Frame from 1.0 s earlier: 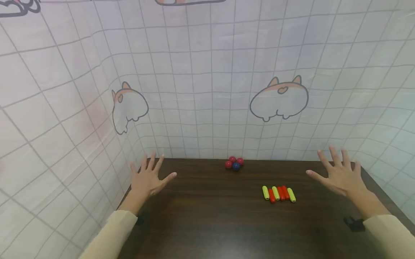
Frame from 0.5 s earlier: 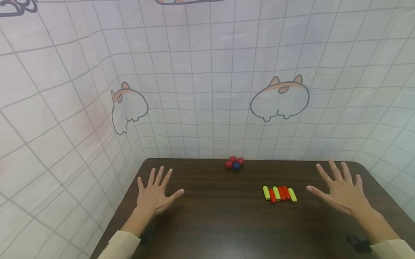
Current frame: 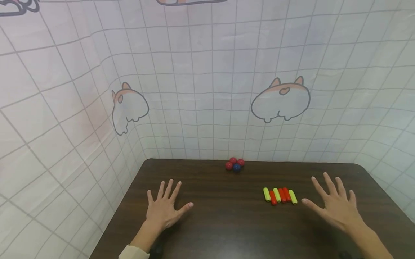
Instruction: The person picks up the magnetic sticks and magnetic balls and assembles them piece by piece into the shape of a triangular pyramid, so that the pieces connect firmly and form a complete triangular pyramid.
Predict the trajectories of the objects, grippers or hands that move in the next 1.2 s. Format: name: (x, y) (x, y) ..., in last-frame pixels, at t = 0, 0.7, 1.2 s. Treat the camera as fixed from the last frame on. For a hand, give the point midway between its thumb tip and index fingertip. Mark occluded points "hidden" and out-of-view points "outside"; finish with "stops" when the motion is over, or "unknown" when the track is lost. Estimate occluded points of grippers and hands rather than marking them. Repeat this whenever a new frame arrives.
left hand: (187, 190) (200, 182) (205, 174)
right hand: (304, 185) (295, 181) (289, 181)

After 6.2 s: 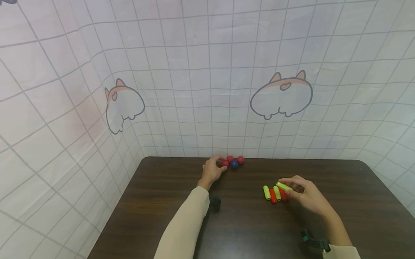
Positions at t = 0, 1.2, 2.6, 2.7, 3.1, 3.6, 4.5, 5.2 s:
yellow magnetic stick: (284, 187) (267, 190) (242, 190) (241, 190) (240, 190) (237, 193) (226, 189) (223, 191)
red magnetic ball: (226, 163) (224, 175) (230, 188) (229, 188) (227, 189) (225, 193) (215, 191) (212, 192)
left hand: (225, 162) (224, 174) (230, 186) (229, 186) (228, 187) (230, 191) (219, 190) (216, 190)
right hand: (278, 184) (262, 189) (239, 188) (239, 188) (240, 188) (238, 189) (245, 183) (242, 173)

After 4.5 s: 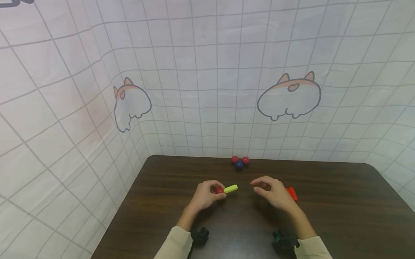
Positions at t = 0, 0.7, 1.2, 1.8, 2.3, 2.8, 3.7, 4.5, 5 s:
blue magnetic ball: (239, 165) (239, 165) (239, 165) (239, 165) (239, 167) (237, 174) (240, 176) (244, 180) (244, 185)
right hand: (251, 184) (248, 173) (240, 164) (236, 163) (235, 165) (235, 172) (238, 174) (241, 178) (240, 183)

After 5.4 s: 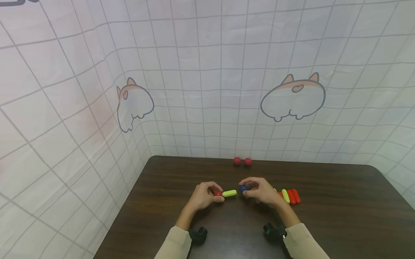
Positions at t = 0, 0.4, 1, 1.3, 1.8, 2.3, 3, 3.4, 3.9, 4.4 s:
red magnetic ball: (218, 194) (218, 194) (218, 194) (219, 195) (218, 197) (219, 205) stops
blue magnetic ball: (243, 189) (241, 191) (240, 191) (240, 191) (239, 190) (234, 189) (231, 188) stops
right hand: (240, 187) (237, 188) (237, 189) (237, 188) (237, 187) (234, 187) (246, 176) (266, 169) (289, 175) (296, 181)

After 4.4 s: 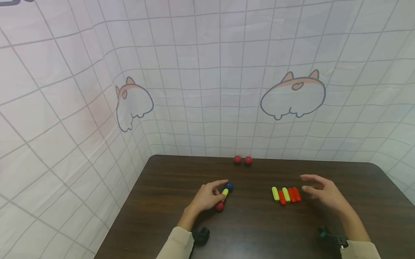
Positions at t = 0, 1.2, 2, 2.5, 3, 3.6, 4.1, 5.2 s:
red magnetic stick: (297, 194) (297, 192) (303, 189) (301, 186) (296, 185) (283, 185) (259, 190) (236, 191)
right hand: (297, 180) (292, 188) (299, 186) (297, 184) (291, 182) (279, 182) (257, 187) (235, 188)

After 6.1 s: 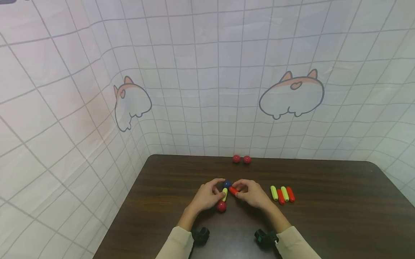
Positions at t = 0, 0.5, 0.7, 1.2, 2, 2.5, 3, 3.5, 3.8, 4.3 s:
yellow magnetic stick: (224, 194) (226, 194) (227, 196) (229, 201) stops
red magnetic ball: (221, 206) (222, 207) (226, 209) (234, 213) (235, 213) (236, 212) (240, 209) stops
blue magnetic ball: (227, 184) (228, 184) (228, 185) (225, 190) (224, 191) stops
right hand: (232, 188) (235, 190) (236, 190) (236, 187) (243, 179) (257, 169) (256, 161) (248, 157) (246, 158) (244, 158)

